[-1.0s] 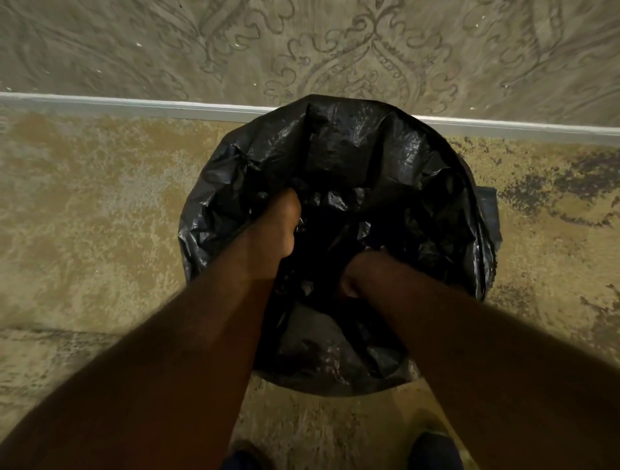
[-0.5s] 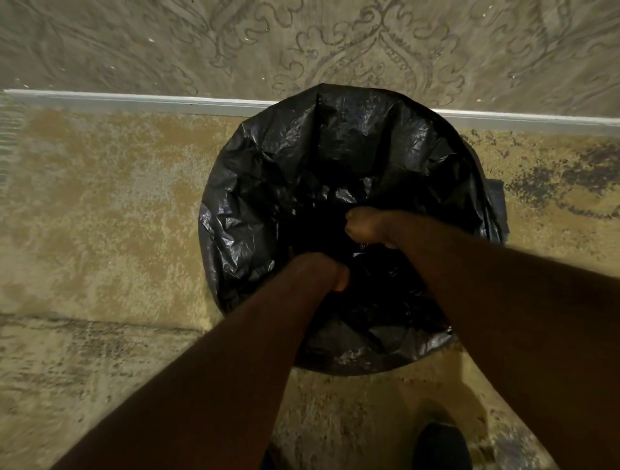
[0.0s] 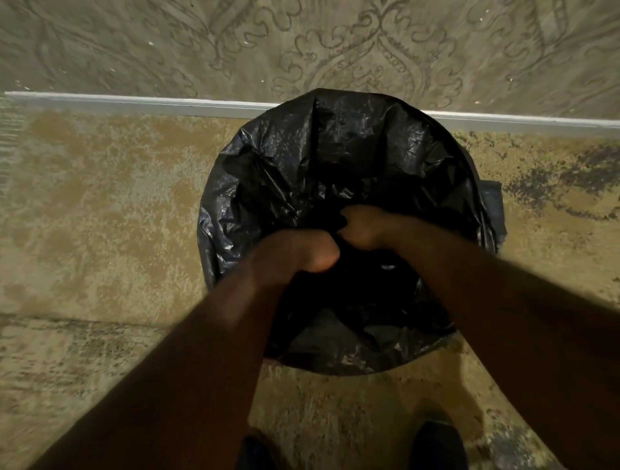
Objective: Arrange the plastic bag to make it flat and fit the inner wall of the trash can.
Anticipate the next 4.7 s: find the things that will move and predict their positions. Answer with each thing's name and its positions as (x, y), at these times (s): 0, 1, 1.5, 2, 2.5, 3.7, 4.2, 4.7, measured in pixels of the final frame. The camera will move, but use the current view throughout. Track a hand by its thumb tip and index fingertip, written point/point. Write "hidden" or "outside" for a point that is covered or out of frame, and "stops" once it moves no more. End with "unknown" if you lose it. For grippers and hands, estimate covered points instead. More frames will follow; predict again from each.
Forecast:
round trash can lined with a black plastic bag: (347, 233) (344, 230) (342, 235) (338, 230) (343, 229) hidden hidden outside
left hand: (329, 248)/(325, 262) (231, 243)/(190, 240) (160, 276)/(223, 263) (304, 323)/(274, 331) (297, 339)/(271, 293) unknown
right hand: (336, 234)/(338, 224) (448, 268)/(439, 287) (509, 287)/(420, 276) (403, 290)/(413, 280) (401, 317)/(405, 284) unknown

